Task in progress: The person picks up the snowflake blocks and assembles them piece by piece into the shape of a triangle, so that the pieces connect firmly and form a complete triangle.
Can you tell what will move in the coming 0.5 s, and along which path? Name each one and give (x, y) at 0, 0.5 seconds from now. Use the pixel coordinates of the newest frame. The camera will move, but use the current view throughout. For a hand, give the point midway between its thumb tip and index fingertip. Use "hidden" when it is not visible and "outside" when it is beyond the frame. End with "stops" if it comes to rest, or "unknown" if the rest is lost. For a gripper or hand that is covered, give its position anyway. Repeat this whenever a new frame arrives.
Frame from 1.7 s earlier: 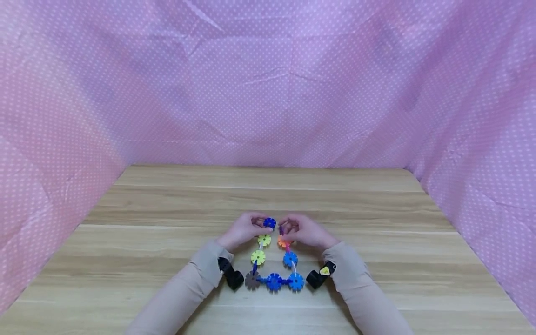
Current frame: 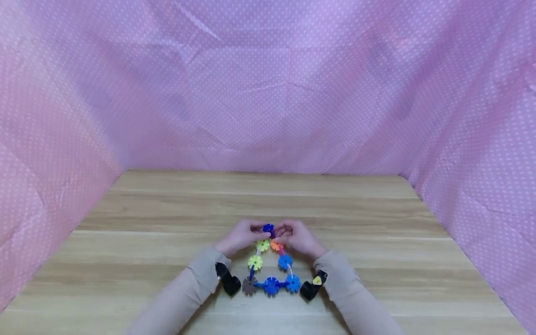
colorful snowflake block triangle: (271, 263) (278, 240)
left hand: (270, 234) (259, 244)
right hand: (272, 239) (282, 223)

